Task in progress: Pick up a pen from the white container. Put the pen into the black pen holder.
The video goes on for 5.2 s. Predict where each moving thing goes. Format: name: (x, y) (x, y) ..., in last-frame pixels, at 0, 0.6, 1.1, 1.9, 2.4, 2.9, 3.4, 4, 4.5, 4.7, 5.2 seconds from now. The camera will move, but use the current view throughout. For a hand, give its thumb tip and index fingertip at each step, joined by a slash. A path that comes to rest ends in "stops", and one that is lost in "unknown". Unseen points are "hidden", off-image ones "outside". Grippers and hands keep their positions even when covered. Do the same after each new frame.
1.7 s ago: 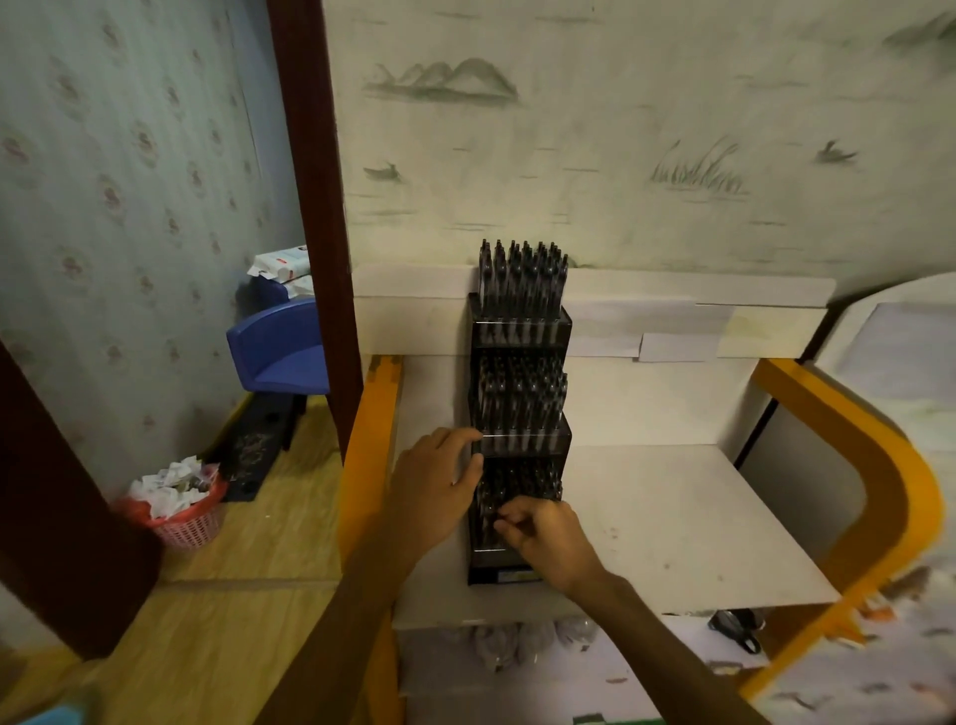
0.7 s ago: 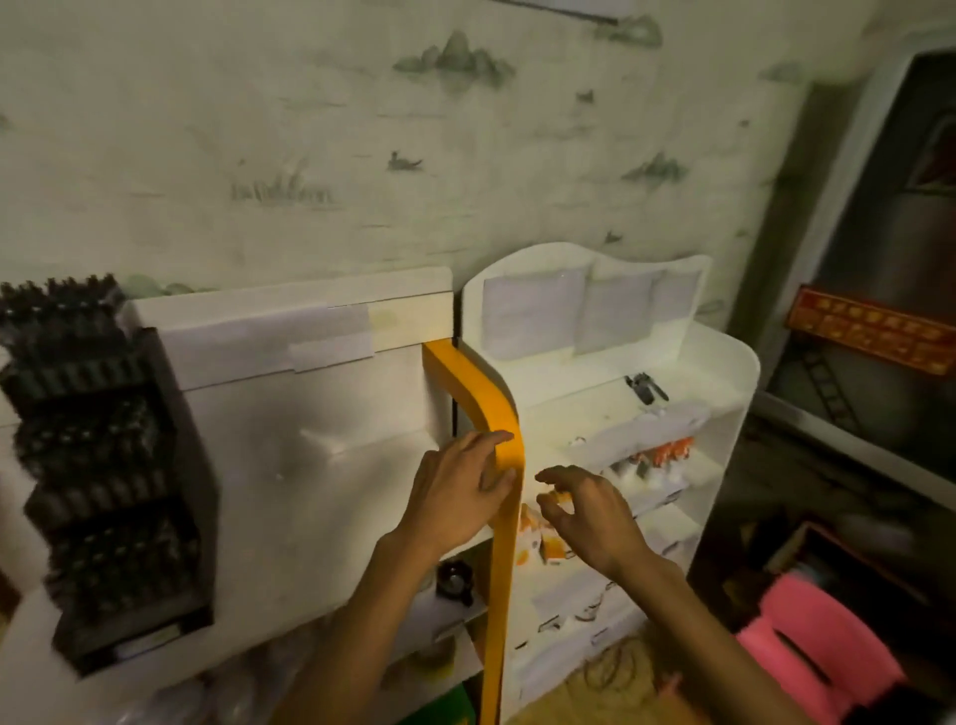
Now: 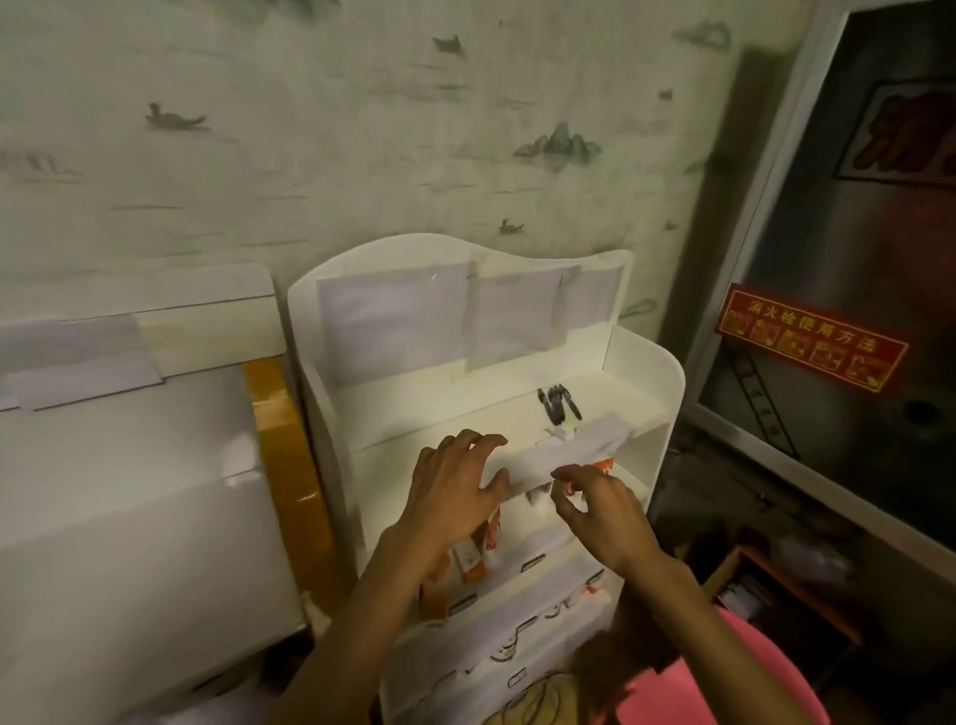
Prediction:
bunch of black pens: (559, 404) (559, 404) (559, 404) (548, 397) (528, 409) (492, 416) (472, 405) (368, 442) outside outside outside
left hand: (505, 467)/(503, 438) (540, 400)/(533, 384) (565, 401)/(546, 397) (564, 408)/(541, 410) (529, 415)/(518, 413) (503, 406)/(506, 419) (487, 411)/(489, 419) (386, 440)/(379, 439) outside outside outside
right hand: (553, 492)/(548, 474) (580, 417)/(574, 405) (589, 395)/(582, 385) (596, 397)/(587, 389) (577, 392)/(567, 385) (563, 402)/(553, 396) (541, 397)/(529, 392) (429, 421)/(409, 412) (227, 618)/(190, 612) (108, 720)/(62, 716) outside

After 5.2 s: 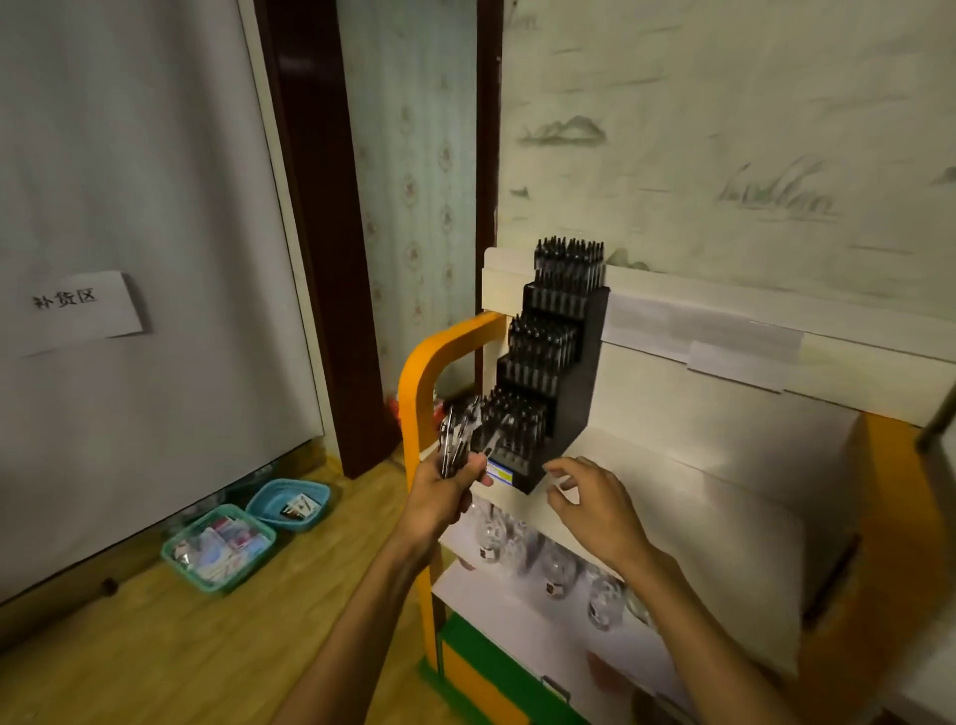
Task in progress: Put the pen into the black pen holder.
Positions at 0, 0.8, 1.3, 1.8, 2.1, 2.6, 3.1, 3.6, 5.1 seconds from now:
bunch of black pens: (462, 438) (444, 375) (456, 367) (459, 368) (459, 366) (461, 368) (470, 372) (475, 377) (467, 368)
black pen: hidden (468, 384) (483, 376) (494, 394) (488, 403) (489, 418) hidden hidden hidden
black pen: hidden hidden hidden hidden hidden hidden (484, 369) (488, 374) (503, 422)
left hand: (478, 456)/(481, 472) (451, 386)/(454, 393) (468, 384)/(460, 384) (459, 376)/(470, 377) (457, 373)/(470, 373) (461, 379)/(465, 382) (468, 378)/(477, 386) (477, 381)/(485, 395) (467, 375)/(470, 381)
right hand: (548, 489)/(542, 469) (500, 401)/(501, 391) (491, 369)/(493, 369) (504, 382)/(508, 386) (495, 393)/(499, 399) (491, 411)/(495, 414) (493, 375)/(500, 371) (491, 366)/(494, 365) (499, 420)/(505, 417)

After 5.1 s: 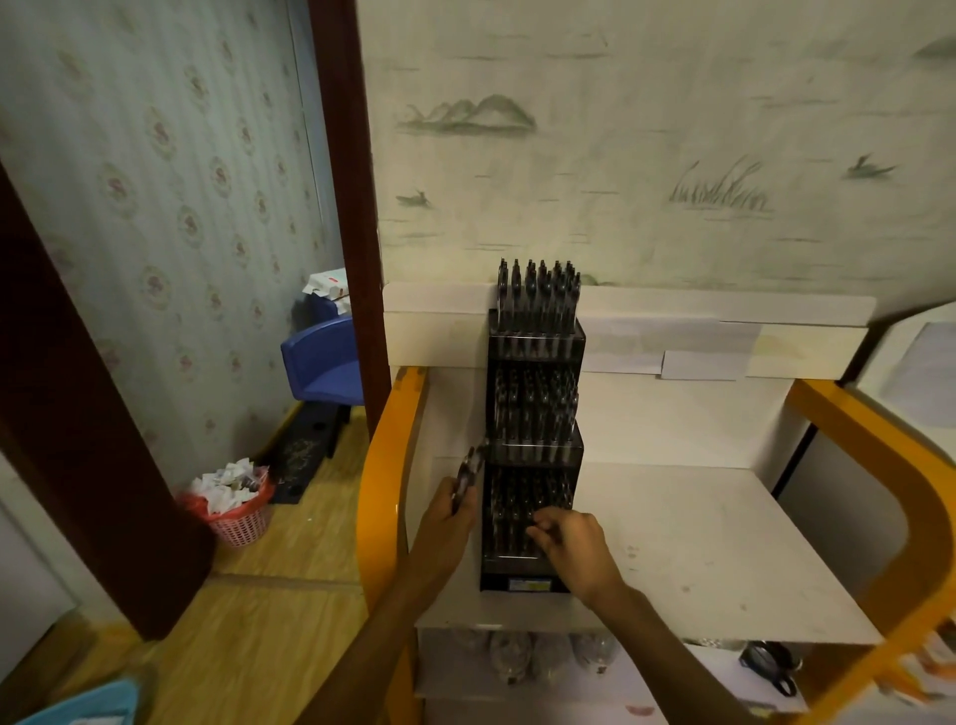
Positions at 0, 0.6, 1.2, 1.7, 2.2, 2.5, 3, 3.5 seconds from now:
bunch of black pens: (466, 478) (501, 494) hidden hidden hidden hidden hidden hidden
black pen: hidden (538, 476) (557, 503) (546, 517) (547, 533) hidden hidden hidden
black pen: hidden hidden (464, 466) (471, 458) (487, 467) (518, 467) (547, 484) (565, 511)
left hand: (472, 489)/(481, 495) (522, 501)/(527, 502) (466, 481)/(477, 491) (465, 476)/(472, 475) (487, 477)/(493, 478) (513, 480)/(521, 481) (539, 503)/(539, 496) (498, 471)/(493, 444)
right hand: (530, 528)/(529, 518) (550, 469)/(539, 469) (561, 478)/(564, 482) (544, 501)/(550, 507) (544, 531)/(551, 534) (549, 488)/(547, 477) (566, 468)/(557, 466) (566, 490)/(565, 485)

